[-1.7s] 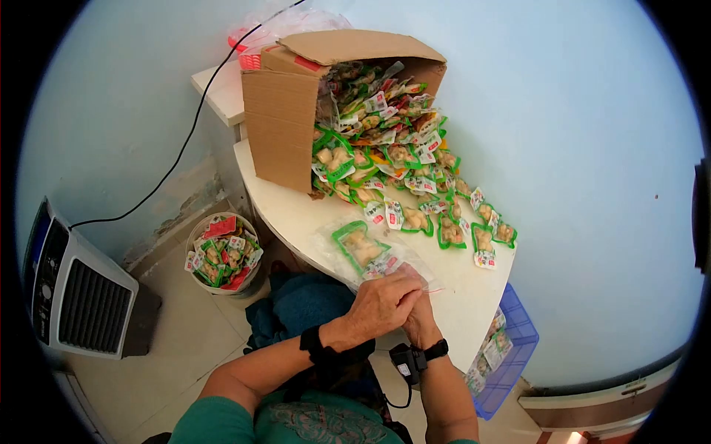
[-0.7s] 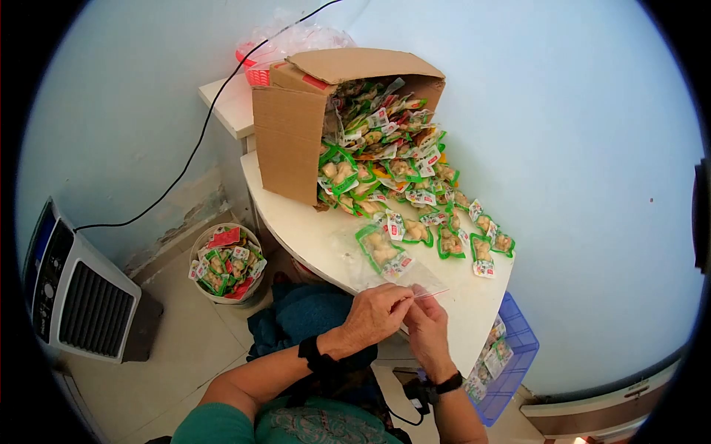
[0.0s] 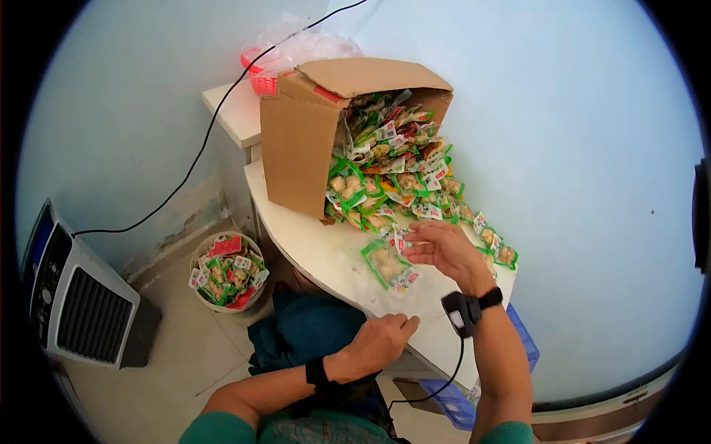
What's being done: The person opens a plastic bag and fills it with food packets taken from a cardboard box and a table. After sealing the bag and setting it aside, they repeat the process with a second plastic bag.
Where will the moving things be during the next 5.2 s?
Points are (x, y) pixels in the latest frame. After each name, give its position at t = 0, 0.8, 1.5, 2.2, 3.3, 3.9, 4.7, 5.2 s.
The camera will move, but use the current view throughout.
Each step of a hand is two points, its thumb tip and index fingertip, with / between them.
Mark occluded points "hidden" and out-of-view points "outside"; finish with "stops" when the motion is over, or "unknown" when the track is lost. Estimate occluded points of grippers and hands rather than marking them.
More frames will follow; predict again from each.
clear zip plastic bag: (391, 280) (381, 279) (413, 287) (413, 288) (414, 289) (404, 285) (403, 285) (394, 282)
green packet of round snacks: (390, 266) (384, 263) (406, 273) (408, 274) (396, 267) stops
light green packet of pale food: hidden hidden (460, 335) (459, 340) (416, 304) (381, 284) (379, 284) (374, 283)
left hand: (408, 332)/(411, 324) (393, 341)/(401, 330) (404, 325)/(423, 310) (411, 332)/(433, 306) (425, 342)/(443, 309) (418, 339)/(436, 313) (416, 333)/(431, 310) (408, 331)/(423, 320)
right hand: (421, 224)/(412, 226) (397, 204)/(403, 212) (473, 353)/(469, 361) (465, 338)/(479, 324) (436, 326)/(433, 308) (402, 303)/(398, 302) (434, 313)/(423, 316) (433, 228)/(423, 228)

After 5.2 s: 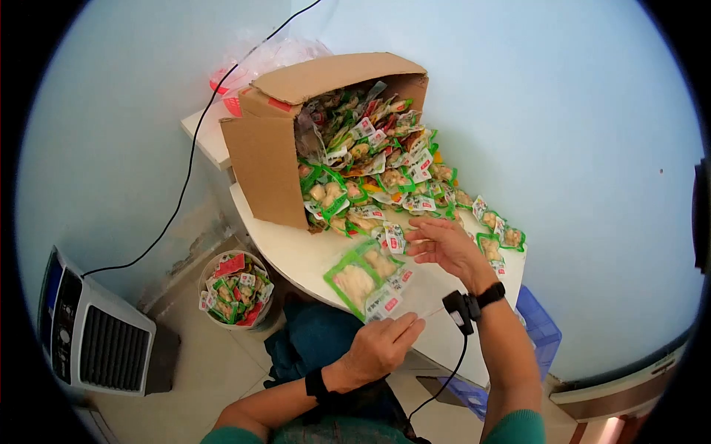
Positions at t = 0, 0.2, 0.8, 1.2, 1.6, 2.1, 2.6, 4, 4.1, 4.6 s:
clear zip plastic bag: (383, 286) (381, 283) (384, 284) (394, 291) (400, 296) (397, 292) (392, 291) (385, 287) stops
green packet of round snacks: (384, 266) (384, 264) (386, 264) (393, 268) (397, 274) (394, 270) (390, 271) hidden hidden hidden
light green packet of pale food: (361, 290) (361, 286) (360, 286) (368, 291) (372, 298) (368, 294) (366, 293) (346, 286) stops
yellow food packet: hidden (383, 191) (413, 208) (483, 286) (483, 303) (493, 332) (444, 340) (383, 275) (383, 274) (383, 268)
left hand: (403, 335)/(418, 323) (402, 336)/(413, 320) (399, 327)/(414, 309) (408, 328)/(416, 318) (419, 334)/(423, 330) (422, 332)/(426, 325) (422, 331)/(429, 319) (418, 335)/(427, 317) stops
right hand: (420, 223)/(411, 224) (404, 207)/(397, 210) (436, 218)/(431, 224) (508, 290)/(503, 292) (503, 310)/(504, 306) (514, 337)/(512, 324) (468, 339)/(464, 323) (410, 295)/(404, 285) (409, 296)/(405, 287) (419, 290)/(412, 283)

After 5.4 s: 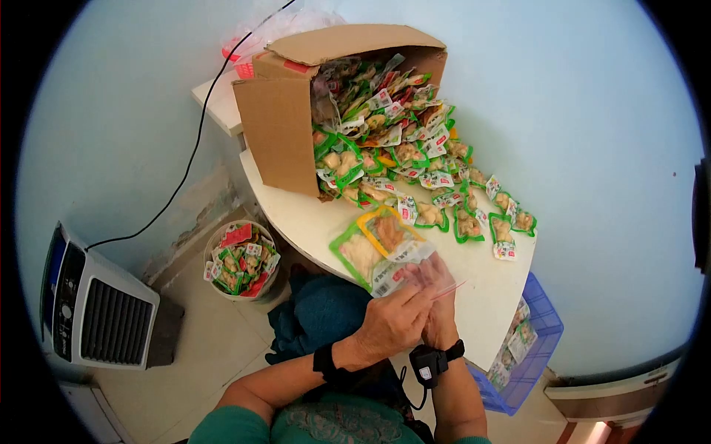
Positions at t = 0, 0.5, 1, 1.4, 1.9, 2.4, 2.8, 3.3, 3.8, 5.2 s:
clear zip plastic bag: (396, 255) (394, 255) (403, 261) (416, 261) (425, 264) (420, 261) (419, 258) (414, 256) (404, 253) (378, 244)
light green packet of pale food: (358, 255) (358, 255) (363, 260) (378, 262) (384, 254) (391, 261) (389, 260) (383, 260) (365, 255) (357, 252)
yellow food packet: (392, 235) (393, 237) (396, 241) (413, 247) (420, 246) (423, 247) (413, 242) (408, 239) (400, 238) (387, 231)
left hand: (428, 304)/(432, 289) (426, 300)/(429, 286) (427, 306)/(433, 294) (423, 288)/(429, 278) (419, 277)/(422, 266) (427, 292)/(433, 280) (431, 291)/(434, 281) (429, 295)/(434, 285) (417, 288)/(419, 280) (407, 284)/(402, 285)
right hand: (426, 259)/(419, 248) (430, 277)/(428, 261) (449, 310)/(447, 295) (441, 320)/(444, 306) (436, 320)/(438, 309) (400, 304)/(395, 295) (398, 299)/(394, 293) (394, 291)/(397, 282) (425, 312)/(422, 295) (368, 165)/(365, 162)

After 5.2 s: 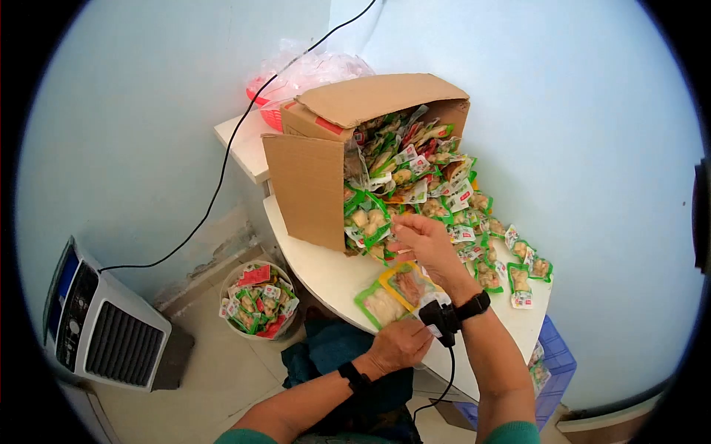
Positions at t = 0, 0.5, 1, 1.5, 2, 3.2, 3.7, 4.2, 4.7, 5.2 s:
clear zip plastic bag: (402, 300) (384, 302) (403, 300) (414, 303) (415, 305) (409, 300) (412, 302) (415, 303) (404, 298) (415, 301)
yellow food packet: (411, 287) (389, 281) (411, 288) (417, 291) (418, 291) (412, 289) (413, 290) (416, 290) (411, 287) (417, 291)
green packet of round snacks: (368, 221) (366, 216) (406, 218) (479, 238) (496, 242) hidden hidden hidden hidden hidden
light green packet of pale strips: hidden hidden (379, 238) (458, 258) (470, 287) stops
yellow food packet: hidden hidden hidden hidden hidden (409, 206) (418, 219) (464, 249) (468, 256) (468, 256)
red food packet: hidden hidden hidden hidden hidden hidden hidden (418, 212) (419, 199) (490, 213)
right hand: (396, 226)/(392, 221) (361, 219)/(381, 210) (411, 236)/(420, 222) (481, 250)/(489, 239) (500, 253)/(514, 243) (418, 229)/(419, 215) (433, 249)/(438, 243) (478, 242)/(483, 243) (418, 189)/(420, 202) (511, 216)/(504, 225)

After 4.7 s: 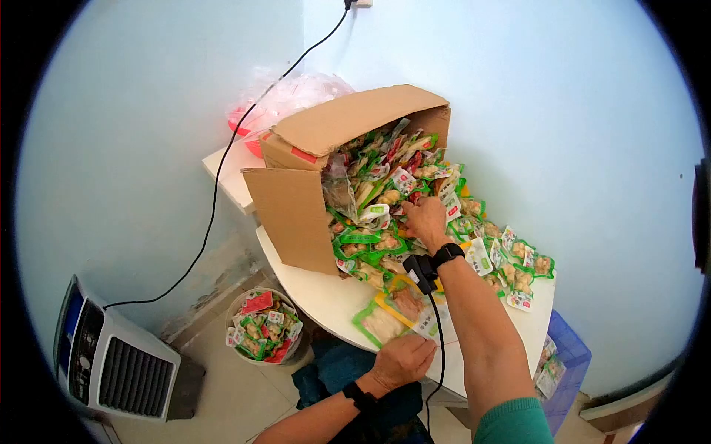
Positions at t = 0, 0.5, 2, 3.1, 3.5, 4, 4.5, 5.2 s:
clear zip plastic bag: (402, 315) (414, 317) (453, 346) (421, 343) (419, 340) (428, 349) (423, 349) (455, 370)
light green packet of pale food: (379, 324) (380, 325) hidden hidden hidden hidden hidden (429, 409)
yellow food packet: (408, 304) (414, 307) (448, 330) (424, 317) (421, 316) (426, 317) (426, 317) hidden
red food packet: (409, 213) (481, 220) (501, 388) (400, 339) (387, 330) (396, 333) (393, 332) (427, 382)
left hand: (432, 350)/(431, 346) (432, 350)/(430, 348) (442, 345)/(442, 340) (451, 379)/(453, 371) (450, 382)/(450, 373) (414, 410)/(431, 377) (412, 385)/(434, 363) (411, 327)/(429, 326)
right hand: (407, 204)/(411, 216) (503, 221)/(497, 231) (533, 391)/(523, 391) (426, 361)/(417, 357) (412, 358)/(407, 344) (499, 367)/(510, 345) (482, 355)/(480, 345) (522, 330)/(510, 334)

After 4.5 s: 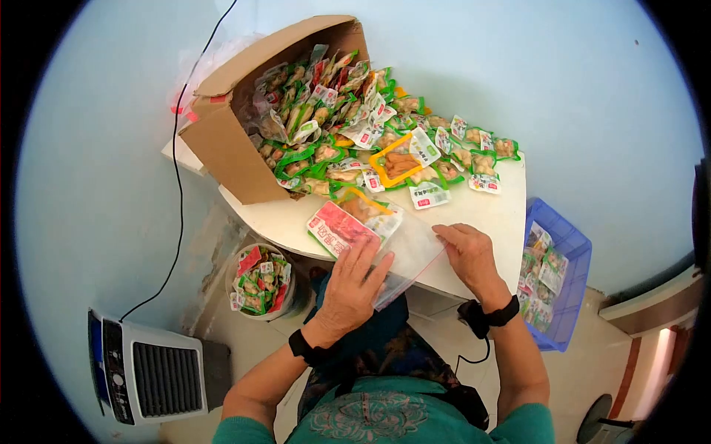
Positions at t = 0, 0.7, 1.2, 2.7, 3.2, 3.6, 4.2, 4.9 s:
clear zip plastic bag: (375, 242) (387, 245) (406, 210) (446, 223) (452, 253) (440, 247) (411, 238) (403, 231)
green packet of round snacks: hidden (417, 287) (434, 243) hidden hidden hidden hidden hidden
light green packet of pale food: hidden (371, 294) (386, 251) hidden hidden hidden hidden hidden
red food packet: (342, 232) (364, 264) (386, 229) hidden hidden (430, 265) (405, 260) hidden
left hand: (378, 285)/(388, 254) (320, 203)/(350, 205) (338, 174)/(359, 171) (428, 208)/(421, 197) (429, 239)/(428, 238) (426, 227)/(418, 224) (411, 208)/(412, 204) (361, 212)/(382, 225)
right hand: (445, 240)/(438, 229) (449, 186)/(441, 196) (480, 163)/(469, 168) (493, 197)/(492, 197) (481, 233)/(482, 230) (436, 286)/(446, 229) (440, 277)/(461, 215) (440, 241)/(445, 231)

